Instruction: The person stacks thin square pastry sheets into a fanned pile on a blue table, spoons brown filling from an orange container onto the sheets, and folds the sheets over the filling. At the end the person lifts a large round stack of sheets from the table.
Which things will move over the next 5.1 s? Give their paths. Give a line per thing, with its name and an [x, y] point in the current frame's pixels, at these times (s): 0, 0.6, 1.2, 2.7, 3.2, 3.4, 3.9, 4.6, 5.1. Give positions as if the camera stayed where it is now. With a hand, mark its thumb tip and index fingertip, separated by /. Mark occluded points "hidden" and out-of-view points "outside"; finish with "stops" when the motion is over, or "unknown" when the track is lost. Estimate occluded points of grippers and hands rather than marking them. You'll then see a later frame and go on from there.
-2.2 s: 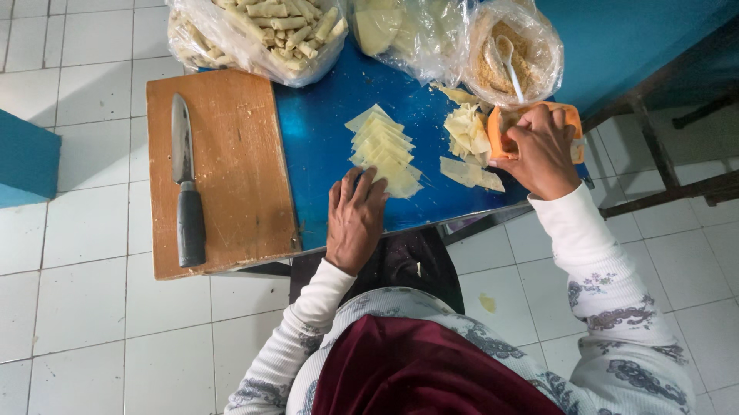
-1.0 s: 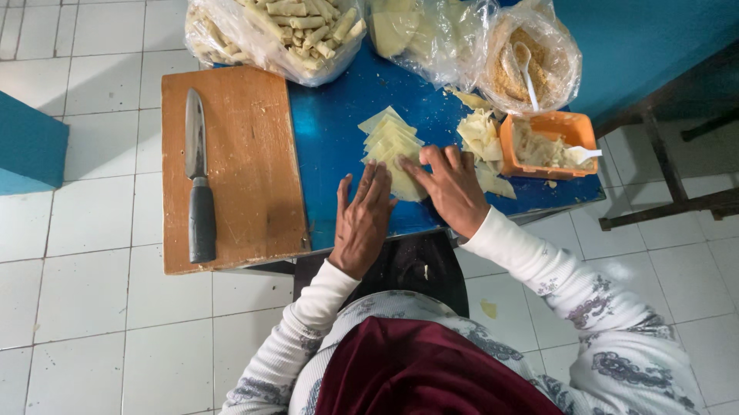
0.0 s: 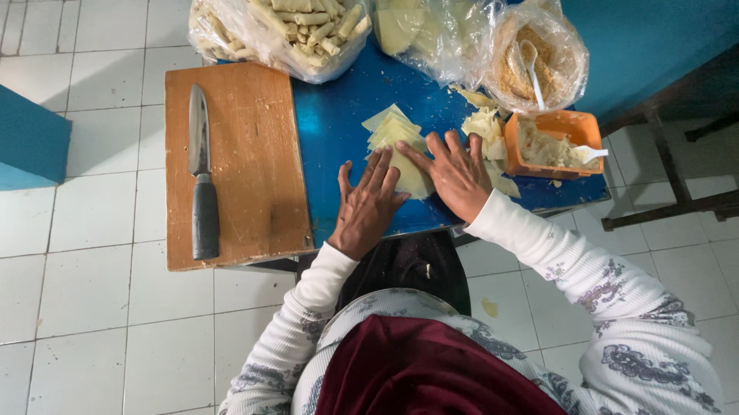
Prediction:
left hand: [406, 195]/[395, 172] [404, 186]/[389, 152] [398, 178]/[387, 148] [398, 177]/[385, 147] [393, 176]/[384, 149] [392, 177]/[383, 149] [391, 177]/[382, 148] [383, 199]/[374, 167] [382, 200]/[372, 168]
right hand: [435, 162]/[399, 141] [424, 154]/[390, 134] [435, 150]/[392, 135] [440, 126]/[405, 109] [567, 203]/[557, 148] [559, 210]/[549, 160] [550, 210]/[567, 157] [540, 204]/[558, 169] [577, 200]/[583, 157]

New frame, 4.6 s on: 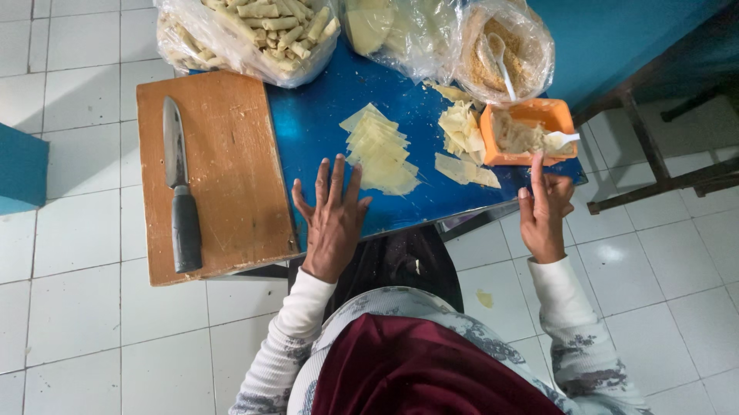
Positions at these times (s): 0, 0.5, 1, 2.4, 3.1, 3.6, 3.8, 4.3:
white plastic spoon: [501, 65] [501, 65] [501, 65] [518, 73] [516, 75] [517, 71] [454, 122] [409, 175]
left hand: [369, 199]/[357, 168] [367, 199]/[355, 169] [368, 200]/[355, 169] [368, 198]/[356, 168] [365, 197]/[353, 170] [364, 196]/[353, 173] [362, 189]/[353, 177] [367, 183]/[356, 184]
right hand: [523, 192]/[537, 157] [558, 187]/[561, 144] [547, 205]/[546, 186] [535, 86]/[534, 81] [540, 86]/[537, 81] [546, 89]/[541, 81] [490, 134]/[480, 126] [443, 183]/[432, 174]

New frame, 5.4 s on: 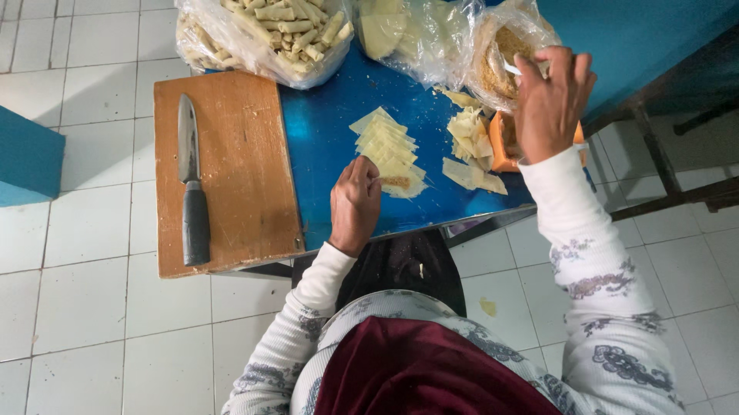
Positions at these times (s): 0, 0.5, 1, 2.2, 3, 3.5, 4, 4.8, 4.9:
thin square pastry sheet: [400, 181] [399, 182] [400, 182] [402, 180] [398, 182] [400, 181] [398, 178] [395, 153] [396, 154]
left hand: [374, 179]/[371, 177] [370, 182]/[371, 165] [374, 183]/[374, 162] [395, 187]/[393, 179] [393, 182]/[392, 177] [397, 183]/[393, 175] [394, 180]/[393, 169] [399, 204]/[397, 175] [401, 205]/[398, 175]
right hand: [523, 83]/[517, 70] [423, 188]/[429, 180] [422, 185]/[428, 179] [413, 174]/[414, 169] [406, 182]/[406, 175] [403, 176]/[403, 168] [404, 176]/[403, 167] [419, 153]/[395, 135] [413, 152]/[395, 136]

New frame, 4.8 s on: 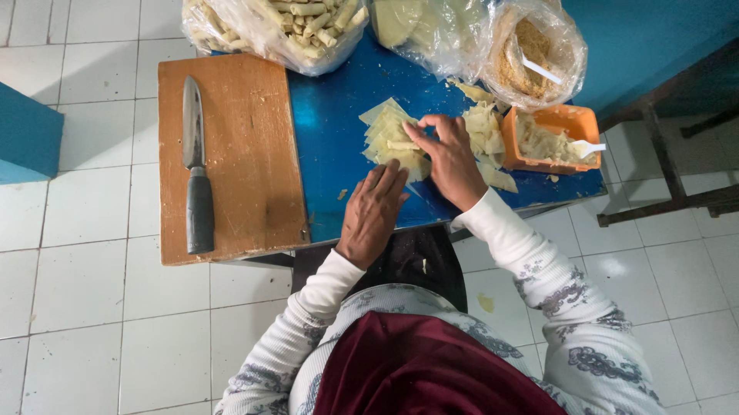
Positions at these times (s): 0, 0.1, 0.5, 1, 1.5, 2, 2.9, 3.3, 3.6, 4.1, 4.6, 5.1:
white plastic spoon: [537, 68] [537, 68] [537, 68] [537, 68] [531, 69] [532, 68] [421, 165] [421, 164] [420, 161] [445, 139] [526, 73] [532, 81]
thin square pastry sheet: [403, 145] [404, 147] [417, 101] hidden hidden hidden hidden hidden hidden hidden hidden hidden
left hand: [405, 198]/[405, 168] [407, 199]/[405, 168] [413, 202]/[415, 172] [413, 201]/[416, 175] [412, 201]/[414, 175] [408, 200]/[412, 176] [381, 176]/[369, 169] [381, 171]/[376, 171] [381, 171]/[378, 168] [391, 170]/[385, 161] [400, 188]/[393, 161] [400, 183]/[396, 161]
right hand: [427, 147]/[404, 127] [422, 146]/[403, 129] [415, 94]/[411, 85] outside/[522, 2] [550, 74]/[548, 73] [546, 75]/[543, 69] [446, 168]/[443, 162] [450, 161]/[441, 158] [448, 159]/[440, 155] [478, 143]/[470, 137] [535, 79]/[526, 71] [431, 172]/[428, 160]

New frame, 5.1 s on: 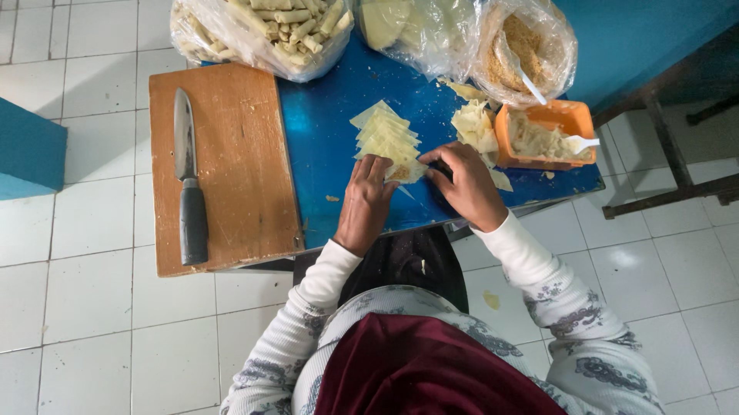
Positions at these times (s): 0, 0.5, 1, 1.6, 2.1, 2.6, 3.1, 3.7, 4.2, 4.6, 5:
thin square pastry sheet: [405, 172] [399, 171] [395, 167] [393, 168] [393, 164] [394, 161] [393, 156] [392, 145] [406, 113] hidden hidden
left hand: [396, 185]/[390, 163] [393, 176]/[393, 168] [386, 163]/[387, 161] [393, 169]/[389, 165] [389, 156]/[387, 156] [389, 161]/[386, 156] [385, 158]/[386, 145] [384, 185]/[390, 162] stops
right hand: [427, 173]/[423, 160] [405, 186]/[402, 165] [404, 161]/[404, 148] [400, 173]/[401, 164] [401, 166]/[403, 156] [404, 161]/[403, 154] [416, 163]/[405, 147] [400, 146]/[391, 138] [406, 101]/[397, 94] unknown

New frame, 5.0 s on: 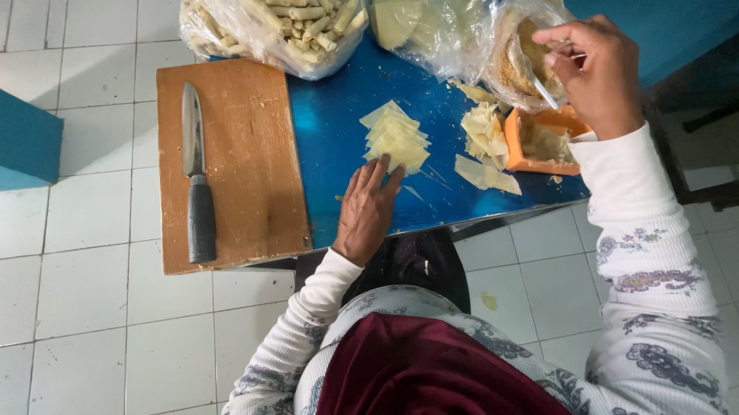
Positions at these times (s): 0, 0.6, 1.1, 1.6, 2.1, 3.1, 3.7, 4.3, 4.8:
white plastic spoon: [537, 83] [555, 63] [533, 66] [487, 106] [421, 154] [531, 64] [531, 79] stops
left hand: [391, 188]/[400, 165] [389, 184]/[391, 166] [386, 171]/[372, 159] [380, 165]/[378, 152] [387, 164]/[376, 150] [386, 163]/[380, 143] [390, 158]/[386, 141] [403, 176]/[398, 155] [392, 152]/[395, 149]
right hand: [553, 51]/[545, 41] [568, 81]/[569, 75] [543, 72]/[543, 64] [513, 125]/[505, 113] [446, 160]/[441, 153] [534, 72]/[535, 62] [430, 162]/[426, 150] [417, 155]/[417, 151] [413, 154]/[409, 148]

